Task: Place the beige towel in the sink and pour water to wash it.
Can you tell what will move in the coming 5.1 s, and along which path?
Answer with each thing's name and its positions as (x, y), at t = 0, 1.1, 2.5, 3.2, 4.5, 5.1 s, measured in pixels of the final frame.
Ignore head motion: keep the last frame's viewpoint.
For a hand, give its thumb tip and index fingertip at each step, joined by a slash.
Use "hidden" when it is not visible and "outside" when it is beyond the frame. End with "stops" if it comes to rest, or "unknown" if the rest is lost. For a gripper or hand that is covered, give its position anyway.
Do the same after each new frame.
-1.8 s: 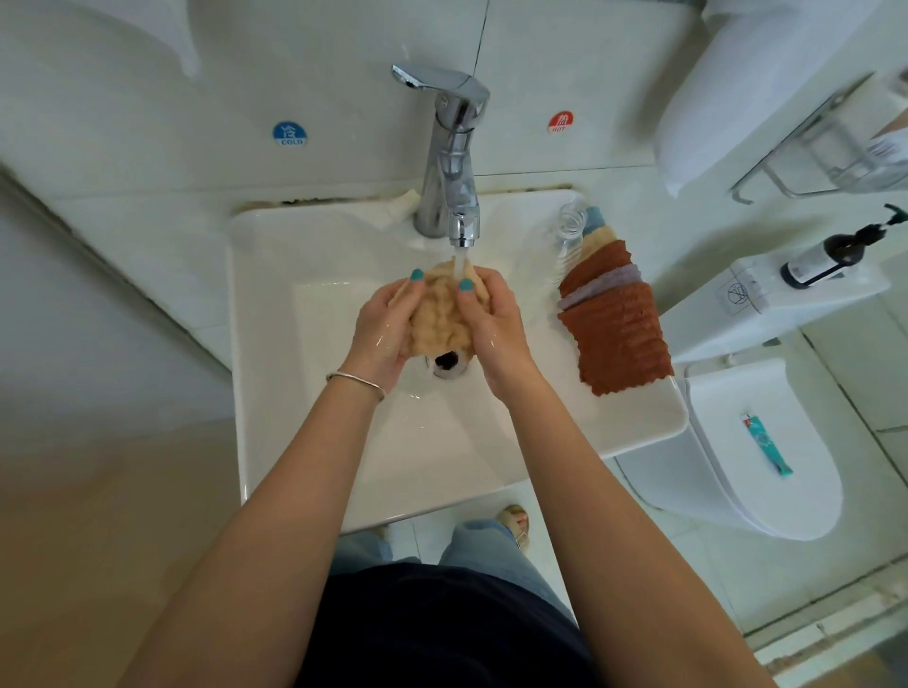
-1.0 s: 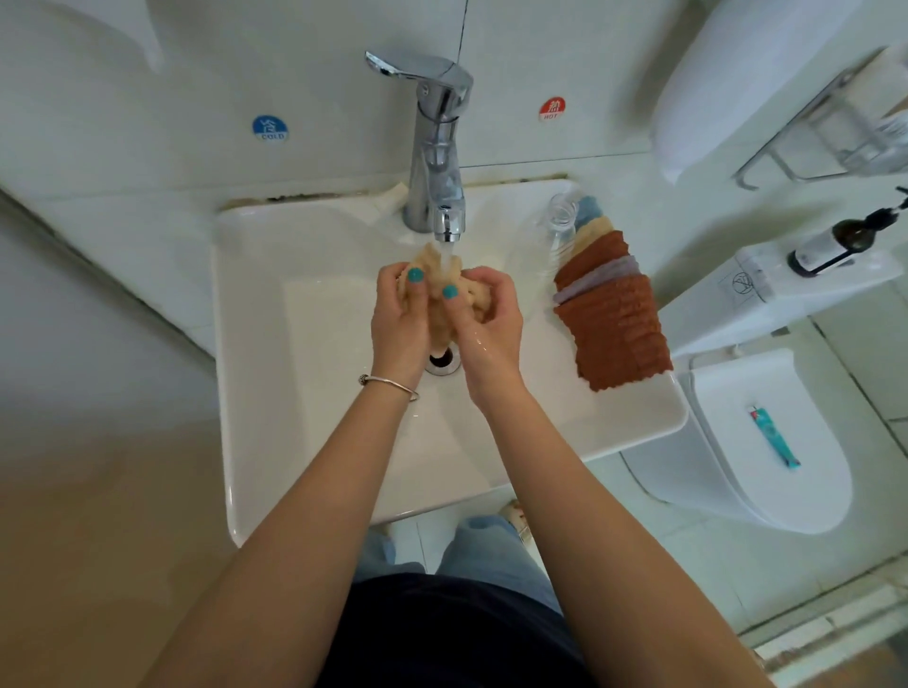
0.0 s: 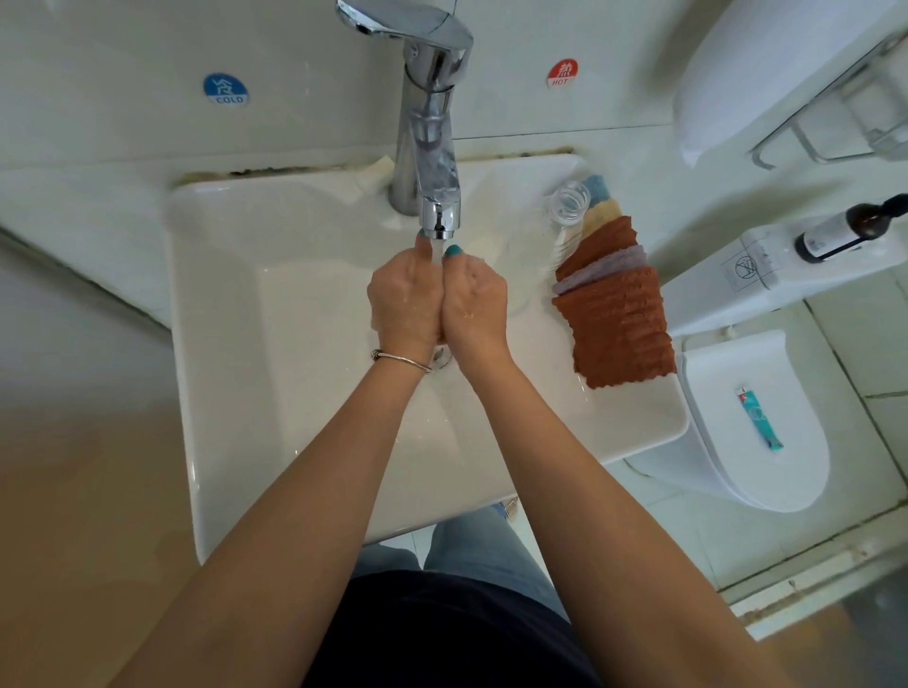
beige towel: hidden (411, 294) (415, 274) (433, 306) (417, 300) (437, 309)
left hand: (420, 232)/(427, 284) (405, 258)/(399, 268) (399, 235)/(414, 264) (408, 230)/(427, 271) (387, 255)/(393, 269) (410, 269)/(411, 275)
right hand: (453, 251)/(449, 288) (413, 273)/(430, 264) (421, 245)/(423, 253) (432, 245)/(431, 271) (437, 273)/(434, 267) (464, 282)/(456, 277)

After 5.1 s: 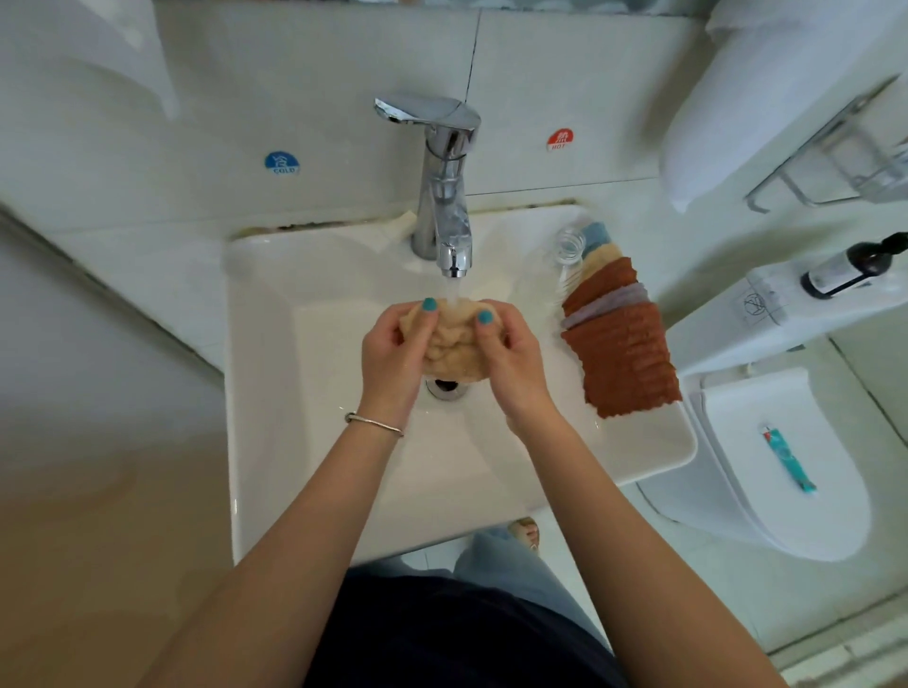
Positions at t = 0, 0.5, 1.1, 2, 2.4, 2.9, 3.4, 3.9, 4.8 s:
beige towel: (453, 339) (425, 308) (446, 339) (466, 346) (455, 341) (427, 307) (432, 321) (438, 336) (385, 328)
left hand: (429, 304)/(430, 309) (435, 282)/(433, 309) (422, 280)/(441, 307) (451, 303)/(451, 318) (446, 295)/(443, 308) (439, 294)/(438, 322) (430, 293)/(441, 328) (432, 266)/(420, 294) (341, 292)/(357, 321)
right hand: (477, 316)/(469, 311) (451, 288)/(452, 317) (444, 279)/(448, 315) (478, 316)/(479, 319) (472, 304)/(474, 301) (453, 295)/(452, 316) (460, 298)/(456, 334) (420, 227)/(468, 155) (368, 308)/(373, 309)

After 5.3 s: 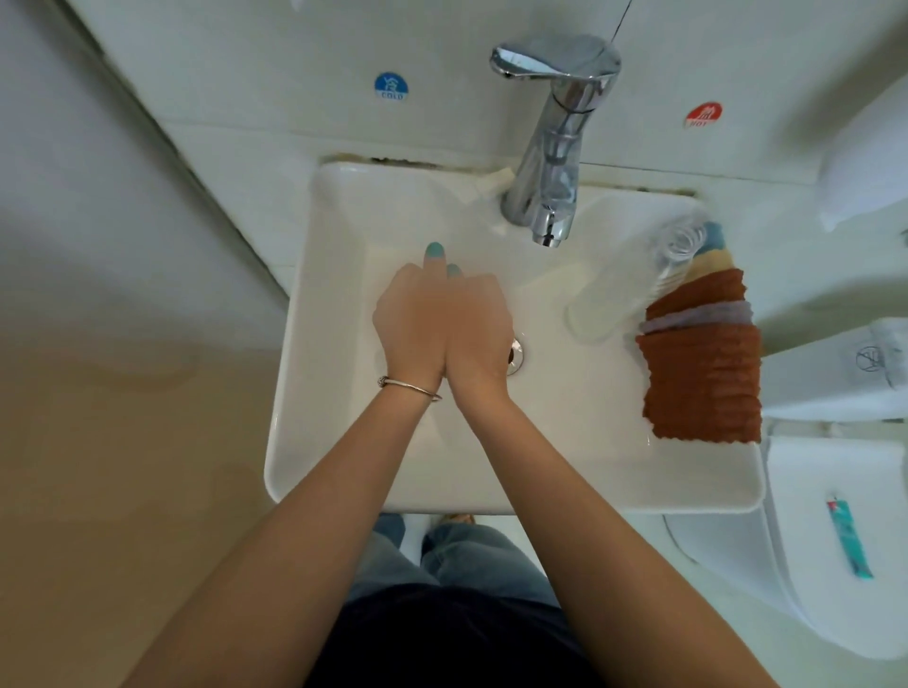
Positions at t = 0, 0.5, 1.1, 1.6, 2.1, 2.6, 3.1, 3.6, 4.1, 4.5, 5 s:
beige towel: hidden hidden (485, 275) outside hidden hidden hidden hidden hidden hidden hidden
left hand: (434, 245)/(442, 297) (440, 263)/(437, 312) (492, 196)/(474, 212) unknown
right hand: (450, 269)/(451, 302) (473, 282)/(469, 322) (536, 203)/(526, 229) outside unknown

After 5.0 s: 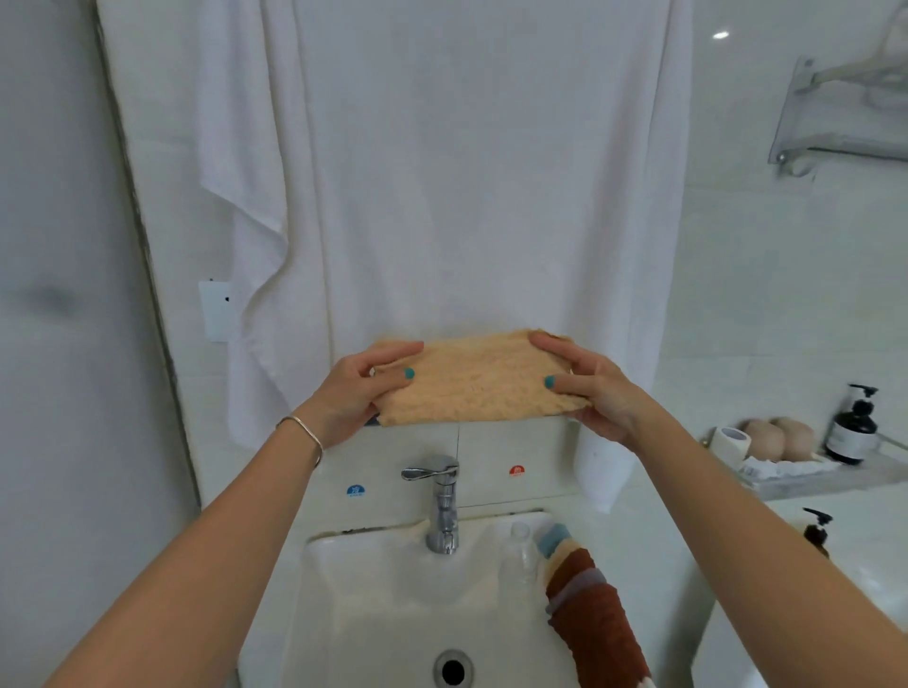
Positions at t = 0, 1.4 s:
beige towel: (478, 377) (637, 629)
left hand: (411, 376)/(424, 348) (595, 668)/(606, 618)
right hand: (544, 388)/(528, 345) (689, 636)/(652, 592)

